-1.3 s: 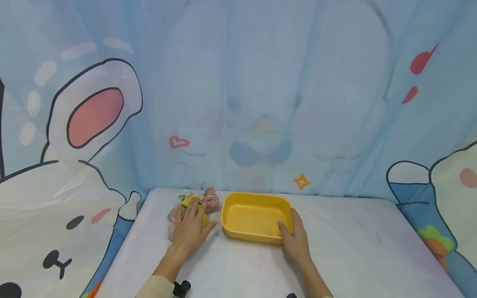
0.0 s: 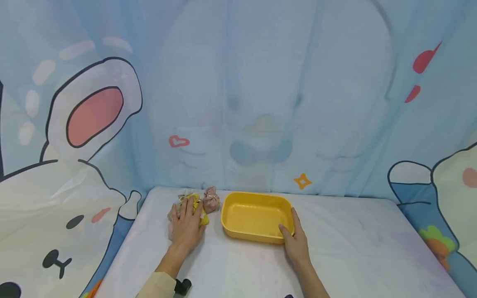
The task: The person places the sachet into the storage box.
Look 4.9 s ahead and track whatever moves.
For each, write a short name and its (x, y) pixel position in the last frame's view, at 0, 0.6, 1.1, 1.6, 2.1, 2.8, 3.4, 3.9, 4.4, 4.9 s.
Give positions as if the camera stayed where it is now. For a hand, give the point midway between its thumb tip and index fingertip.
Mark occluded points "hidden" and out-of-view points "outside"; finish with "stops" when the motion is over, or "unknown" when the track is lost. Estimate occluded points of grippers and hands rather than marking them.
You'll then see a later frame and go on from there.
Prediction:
yellow sachet: (197, 209) (201, 216) (204, 217) (209, 207) (228, 205) (242, 206) (252, 203) (262, 204) (270, 208) (273, 209)
left hand: (218, 211) (218, 212) (218, 213) (225, 204) (244, 201) (260, 202) (268, 199) (277, 200) (285, 204) (285, 203)

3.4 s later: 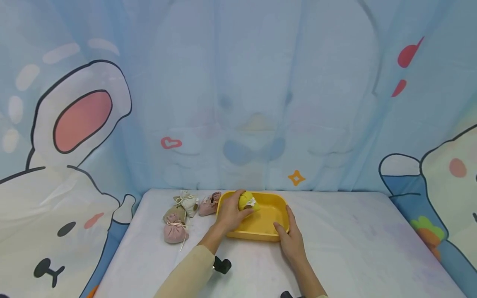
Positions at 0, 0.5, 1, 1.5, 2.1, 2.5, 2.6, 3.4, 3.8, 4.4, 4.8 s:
yellow sachet: (247, 202) (257, 203) (265, 206) (268, 207) stops
left hand: (263, 197) (272, 197) (280, 201) (280, 200) (279, 201) (279, 200) (278, 199) (255, 188) (248, 187) (238, 191) (231, 194)

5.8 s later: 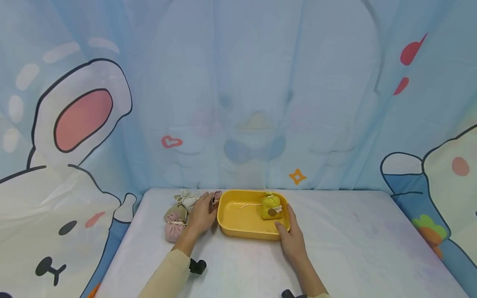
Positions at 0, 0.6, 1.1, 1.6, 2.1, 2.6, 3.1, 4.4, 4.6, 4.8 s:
pink sachet: (215, 199) (214, 199) (214, 198) (215, 197) (212, 197) (210, 190) (214, 186) (237, 199) (240, 200) (243, 202)
left hand: (230, 198) (228, 200) (228, 198) (227, 198) (226, 199) (225, 190) (229, 186) (252, 200) (255, 203) (258, 205)

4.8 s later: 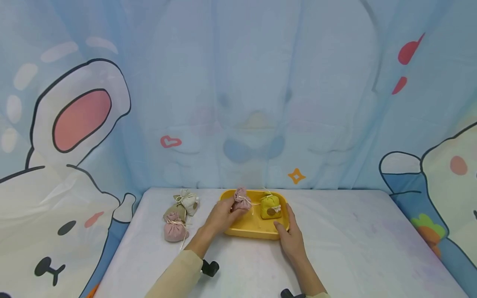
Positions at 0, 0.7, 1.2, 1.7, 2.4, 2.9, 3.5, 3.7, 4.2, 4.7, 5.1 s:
pink sachet: (241, 201) (250, 205) (255, 209) (259, 215) stops
left hand: (257, 205) (263, 209) (268, 211) (270, 217) (272, 217) (263, 208) (261, 201) (260, 201) (252, 196) (244, 193) (234, 191)

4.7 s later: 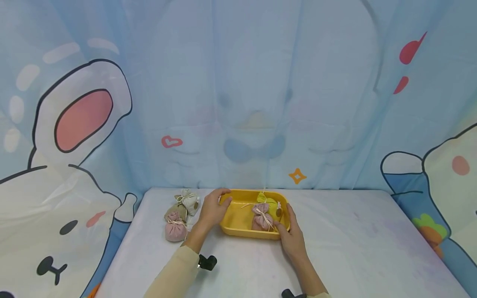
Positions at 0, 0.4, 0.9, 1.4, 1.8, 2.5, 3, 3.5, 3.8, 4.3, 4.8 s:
white sachet: (192, 203) (192, 203) (192, 203) hidden hidden hidden (200, 201) (202, 201) (203, 201) (201, 200) (205, 195)
left hand: (245, 193) (235, 191) (225, 192) (218, 196) (213, 195) (206, 191) (210, 192) (213, 193) (214, 194) (215, 193) (217, 188)

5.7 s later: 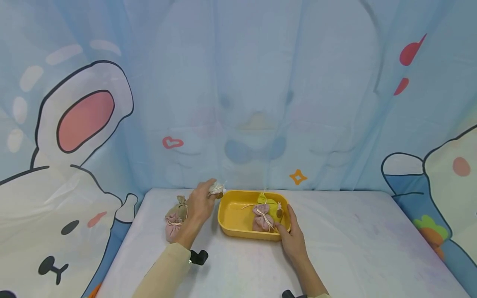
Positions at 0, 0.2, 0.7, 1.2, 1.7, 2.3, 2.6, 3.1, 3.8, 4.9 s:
white sachet: (215, 190) (218, 191) (227, 195) (235, 197) (239, 200) (241, 202) (242, 202) (243, 203) (247, 204) (250, 202)
left hand: (230, 184) (232, 185) (241, 189) (249, 191) (253, 193) (256, 195) (257, 196) (258, 196) (261, 197) (264, 196)

